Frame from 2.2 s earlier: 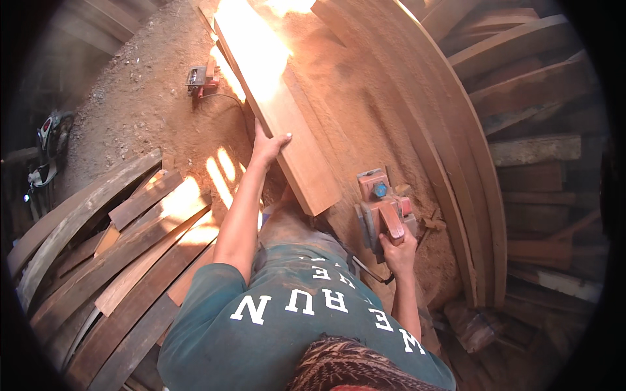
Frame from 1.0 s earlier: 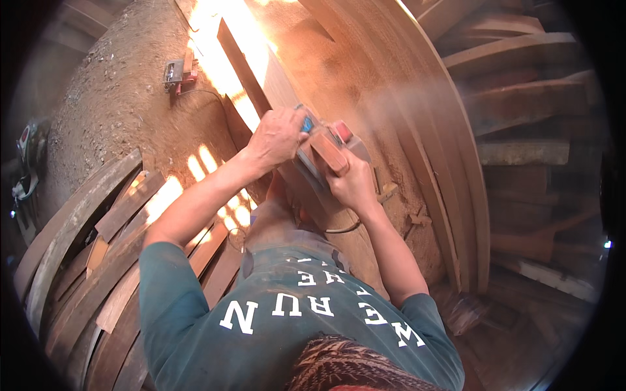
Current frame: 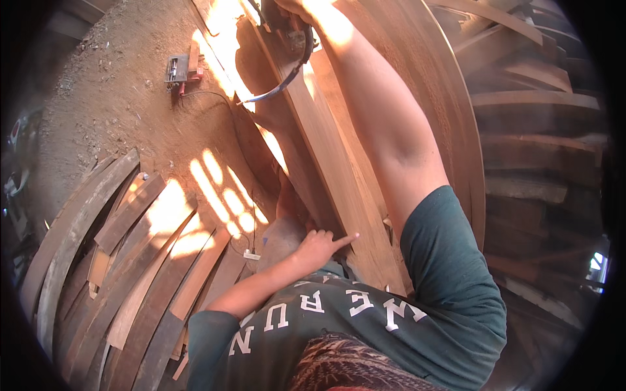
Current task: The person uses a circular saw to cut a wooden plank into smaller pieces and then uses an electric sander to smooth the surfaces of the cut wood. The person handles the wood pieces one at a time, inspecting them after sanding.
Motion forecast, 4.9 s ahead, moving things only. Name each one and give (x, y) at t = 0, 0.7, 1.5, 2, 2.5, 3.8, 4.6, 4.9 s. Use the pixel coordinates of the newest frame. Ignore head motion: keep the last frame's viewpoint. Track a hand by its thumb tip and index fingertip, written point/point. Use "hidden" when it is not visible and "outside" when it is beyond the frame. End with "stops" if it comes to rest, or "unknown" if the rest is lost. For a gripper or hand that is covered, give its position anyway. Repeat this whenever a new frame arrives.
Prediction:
thick wooden plank: (308, 127) (312, 141) (314, 132) (316, 144) (298, 122) (293, 140) (301, 122) (301, 122)
red electric planer with blue knob: (282, 22) (370, 261) (292, 45) (290, 43) (369, 252) (394, 257) (378, 254) (372, 239)
left hand: (330, 247)/(355, 234) (349, 295)/(357, 283) (332, 258)/(353, 242) (339, 252)/(351, 239) (337, 154)/(289, 135) (327, 163)/(275, 138) (365, 246)/(372, 230) (349, 224)/(358, 214)
right hand: (280, 7)/(281, 9) (372, 283)/(375, 271) (290, 23)/(282, 15) (294, 27)/(290, 18) (372, 272)/(374, 264) (389, 281)/(394, 272) (375, 271)/(378, 267) (372, 259)/(376, 252)

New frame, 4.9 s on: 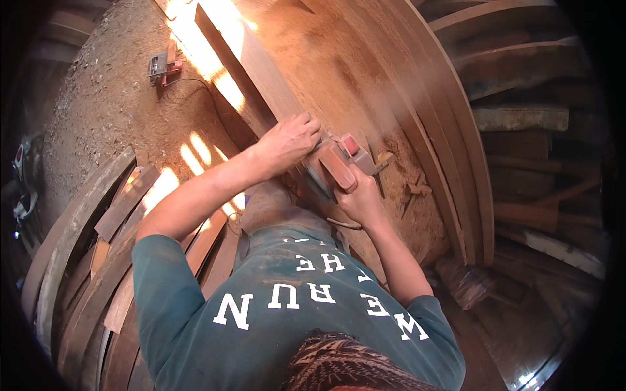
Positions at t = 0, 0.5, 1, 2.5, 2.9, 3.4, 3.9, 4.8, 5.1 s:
thick wooden plank: (260, 80) (260, 80) (260, 80) (260, 80) (260, 80) (260, 80) (255, 62) (266, 90) (260, 86)
red electric planer with blue knob: (333, 161) (291, 97) (258, 44) (308, 106) (373, 186) (332, 178) (279, 105) (213, 12) outside
left hand: (303, 148)/(310, 135) (254, 86)/(252, 64) (231, 175)/(228, 168) (235, 190)/(233, 185) (266, 200)/(265, 188) (322, 238)/(320, 226) (327, 228)/(335, 214) (287, 177)/(312, 155) (288, 175)/(313, 159)
right hand: (337, 185)/(340, 176) (305, 120)/(306, 114) (268, 55)/(270, 54) (316, 126)/(317, 113) (370, 214)/(374, 197) (344, 201)/(348, 197) (295, 123)/(298, 120) (216, 10)/(217, 7) outside

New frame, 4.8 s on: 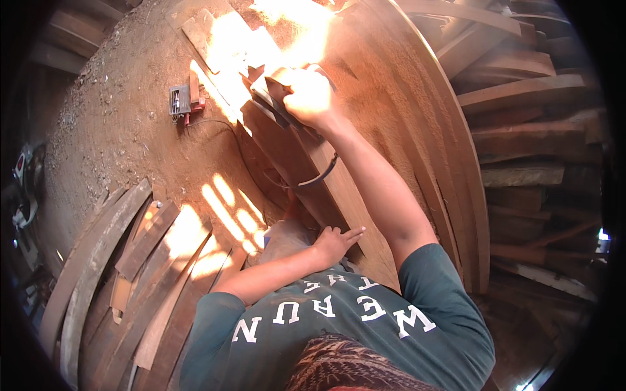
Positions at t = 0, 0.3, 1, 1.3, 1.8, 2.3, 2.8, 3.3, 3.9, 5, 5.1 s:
thick wooden plank: (313, 161) (307, 158) (315, 157) (320, 169) (319, 165) (307, 204) (300, 194) (286, 201) (297, 207) (314, 203) (319, 198)
red electric planer with blue knob: (284, 95) (253, 51) (403, 247) (419, 286) (396, 278) (394, 271) (395, 272) (394, 272) (395, 270) (394, 280) (395, 284)
left hand: (336, 249)/(358, 231) (336, 246)/(358, 233) (351, 250)/(328, 230) (380, 228)/(343, 224) (367, 217)/(335, 215) (328, 299)/(338, 263) (297, 322)/(330, 282) (279, 315)/(311, 287) (287, 317)/(321, 291) (340, 247)/(315, 243) (343, 241)/(317, 238)
right hand: (289, 94)/(287, 88) (261, 44)/(259, 43) (405, 263)/(408, 256) (415, 295)/(419, 289) (398, 291)/(401, 284) (398, 283)/(399, 276) (397, 285)/(399, 278) (396, 285)/(398, 276) (398, 284)/(400, 276) (398, 297)/(404, 284) (402, 295)/(409, 283)

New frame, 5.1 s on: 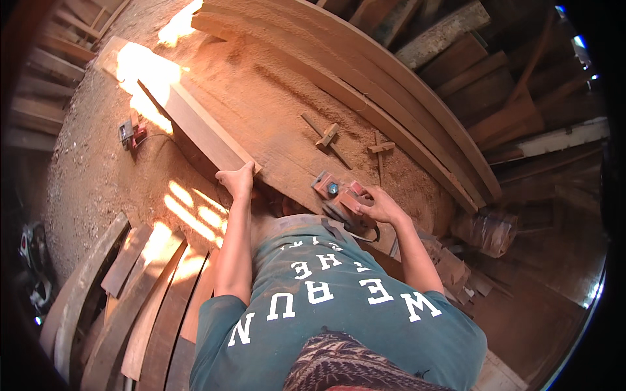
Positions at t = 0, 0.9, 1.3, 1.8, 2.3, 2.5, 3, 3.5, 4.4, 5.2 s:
thick wooden plank: (194, 119) (189, 94) (190, 96) (190, 96) (190, 96) (190, 96) (195, 105) (203, 106) (179, 90) (167, 75)
wooden marking gauge: (379, 148) (377, 152) (363, 136) (309, 132) (291, 129) (263, 118) (261, 123) (273, 131) (177, 63) (145, 36)
left hand: (250, 164)/(226, 172) (258, 138)/(223, 153) (306, 146)/(290, 122) (298, 155)/(293, 150) (263, 143)/(265, 152) (216, 137)/(210, 130) (220, 152)/(205, 122) (221, 150)/(207, 119) (194, 133)/(190, 106) (169, 79)/(158, 80)
right hand: (358, 209)/(363, 194) (370, 152)/(377, 151) (357, 140)/(366, 127) (304, 136)/(309, 111) (289, 142)/(289, 122) (259, 132)/(262, 110) (248, 146)/(264, 119) (262, 153)/(275, 127) (167, 84)/(180, 65) (136, 52)/(144, 39)

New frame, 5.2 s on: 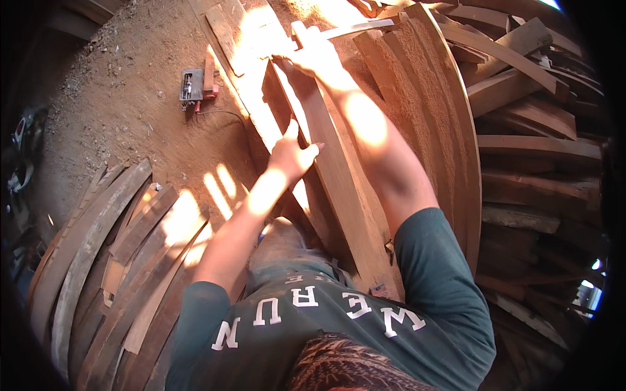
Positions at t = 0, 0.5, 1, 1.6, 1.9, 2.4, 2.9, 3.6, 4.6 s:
thick wooden plank: (328, 161) (325, 152) (326, 170) (334, 186) (324, 175) (319, 164) (307, 170) (318, 130) (325, 171)
wooden marking gauge: (303, 37) (295, 24) (389, 191) (382, 255) (374, 237) (368, 253) (343, 268) (422, 235) (426, 232)
left hand: (317, 147)/(291, 119) (319, 146)/(292, 122) (314, 147)/(284, 127) (344, 211)/(330, 208) (335, 210)/(325, 211) (320, 233)/(316, 222) (301, 243)/(287, 226) (290, 170)/(295, 134) (318, 187)/(337, 172)
right hand: (277, 52)/(295, 33) (269, 45)/(289, 22) (374, 197)/(386, 178) (368, 266)/(385, 247) (358, 253)/(378, 228) (357, 263)/(377, 246) (333, 279)/(347, 257) (410, 242)/(426, 229) (418, 239)/(426, 223)

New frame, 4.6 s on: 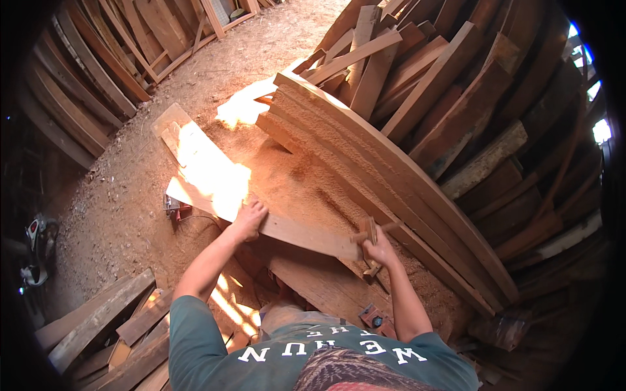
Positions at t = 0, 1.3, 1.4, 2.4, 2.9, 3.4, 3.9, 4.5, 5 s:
thick wooden plank: (266, 223) (253, 215) (253, 215) (260, 217) (263, 224) (265, 222) (252, 210) (250, 202) (244, 196)
wooden marking gauge: (372, 232) (314, 251) (317, 255) (292, 230) (329, 265) (337, 271) (228, 156) (208, 135) (204, 131)
left hand: (254, 229)/(264, 212) (253, 224)/(237, 189) (253, 224)/(237, 188) (252, 220)/(238, 205) (252, 220)/(239, 208) (232, 211)/(229, 197) (241, 222)/(234, 204) (253, 210)/(228, 196) (255, 212)/(233, 200)
right hand: (366, 241)/(369, 225) (305, 267)/(314, 242) (308, 272)/(318, 246) (281, 252)/(300, 232) (315, 282)/(330, 260) (322, 290)/(335, 264) (218, 177)/(223, 159) (199, 154)/(206, 139) (193, 149)/(202, 132)

